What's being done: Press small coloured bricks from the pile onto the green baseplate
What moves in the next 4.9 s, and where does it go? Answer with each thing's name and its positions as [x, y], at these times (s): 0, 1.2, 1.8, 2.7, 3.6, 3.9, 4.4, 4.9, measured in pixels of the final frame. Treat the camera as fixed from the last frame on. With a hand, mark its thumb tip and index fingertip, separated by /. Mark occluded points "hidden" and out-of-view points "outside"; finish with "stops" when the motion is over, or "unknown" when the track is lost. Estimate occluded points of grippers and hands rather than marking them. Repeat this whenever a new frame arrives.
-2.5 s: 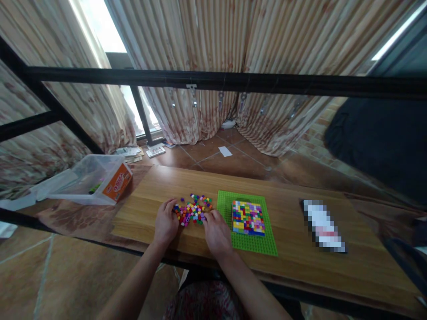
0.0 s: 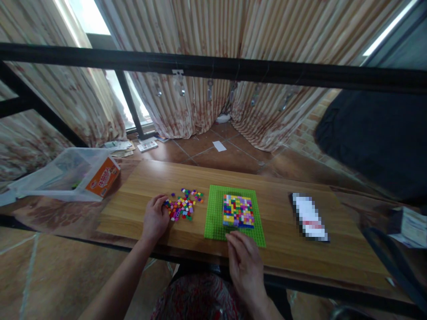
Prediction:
small dark brick: hidden hidden hidden [192, 197] [246, 231] [243, 220] [241, 218] [244, 216]
left hand: [164, 207]/[170, 199] [165, 207]/[173, 200] [174, 208]/[176, 194] [164, 205]/[168, 194] [165, 202]/[168, 194] stops
right hand: [231, 245]/[226, 236] [198, 199]/[192, 193] [186, 203]/[181, 194] [184, 197]/[183, 199] [248, 234]/[245, 231] [245, 224]/[242, 221] [243, 224]/[242, 221] [247, 218]/[248, 217]

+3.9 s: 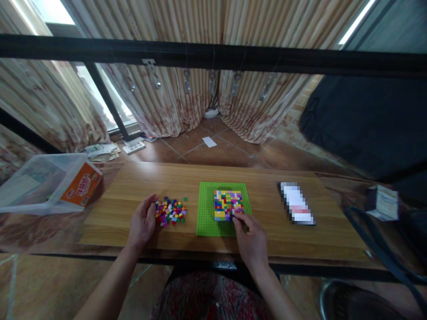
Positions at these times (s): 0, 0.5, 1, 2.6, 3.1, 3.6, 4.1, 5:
left hand: [154, 205]/[156, 196] [154, 205]/[157, 197] [155, 205]/[157, 197] [155, 206]/[158, 198] [155, 206]/[158, 198] [154, 206]/[158, 198] [143, 204]/[148, 196] [148, 202]/[150, 197]

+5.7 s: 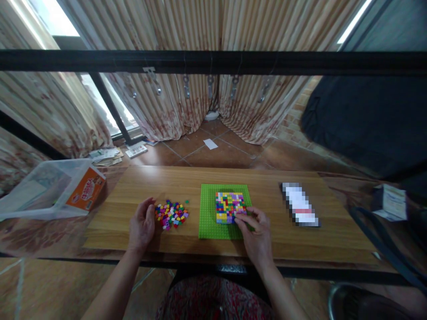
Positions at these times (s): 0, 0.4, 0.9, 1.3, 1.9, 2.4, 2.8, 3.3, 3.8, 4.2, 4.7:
small plastic brick: hidden hidden hidden hidden hidden [181, 224] [190, 231] [244, 220] [237, 212] [239, 212] [243, 212]
right hand: [238, 219]/[236, 217] [237, 216]/[240, 211] [239, 217]/[243, 209] [243, 225]/[242, 222] [183, 228]/[178, 228] [183, 224]/[180, 227] [193, 232]/[188, 233] [247, 225]/[243, 221] [241, 219]/[237, 214] [242, 220]/[238, 215] [245, 216]/[246, 214]

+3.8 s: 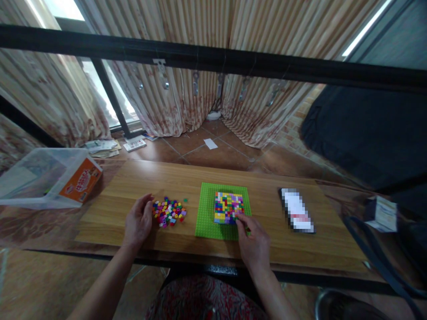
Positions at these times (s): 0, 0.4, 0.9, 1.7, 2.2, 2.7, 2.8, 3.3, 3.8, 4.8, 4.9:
small pink-red brick: hidden hidden hidden hidden hidden hidden hidden [181, 220] [232, 229] [238, 217] [238, 217]
right hand: [240, 221]/[236, 216] [241, 222]/[237, 217] [244, 218]/[244, 216] [240, 217]/[243, 214] [255, 220]/[253, 214] [193, 229]/[189, 226] [187, 226]/[184, 225] [183, 223]/[181, 224] [234, 231]/[231, 229] [241, 222]/[238, 218] [242, 222]/[239, 218]

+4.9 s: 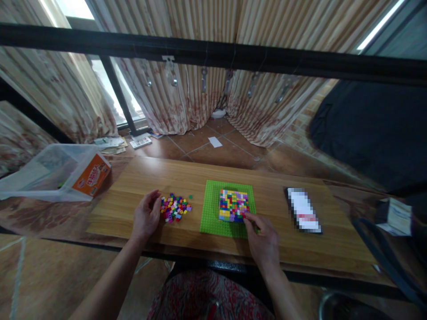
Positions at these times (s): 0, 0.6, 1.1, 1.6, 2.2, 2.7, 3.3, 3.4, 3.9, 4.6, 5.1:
small red brick: hidden hidden hidden hidden hidden [184, 232] [211, 234] [212, 234] [212, 236] [216, 237] [216, 235]
right hand: [246, 219]/[243, 215] [247, 212]/[251, 212] [246, 213]/[247, 213] [259, 220]/[255, 215] [176, 222]/[174, 225] [185, 232]/[184, 236] [214, 239]/[207, 237] [214, 238]/[207, 237] [213, 237]/[210, 240] [217, 241]/[211, 237] [218, 238]/[213, 236]

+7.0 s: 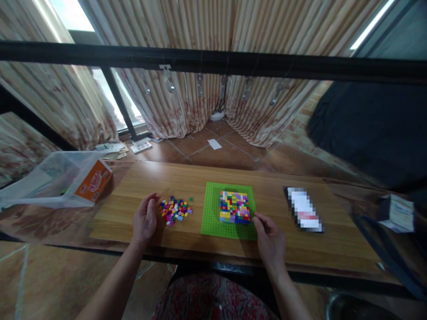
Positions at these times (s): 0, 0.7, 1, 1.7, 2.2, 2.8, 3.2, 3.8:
small red brick: [254, 217] [246, 212] hidden hidden hidden hidden hidden hidden
small lavender brick: hidden hidden hidden [190, 212] [190, 216] [254, 226] [251, 220] [248, 217]
right hand: [256, 218]/[253, 214] [247, 214]/[247, 212] [262, 213]/[256, 212] [194, 215]/[190, 213] [193, 218]/[190, 220] [256, 225]/[253, 221] [252, 218]/[251, 218] [247, 216]/[248, 217]

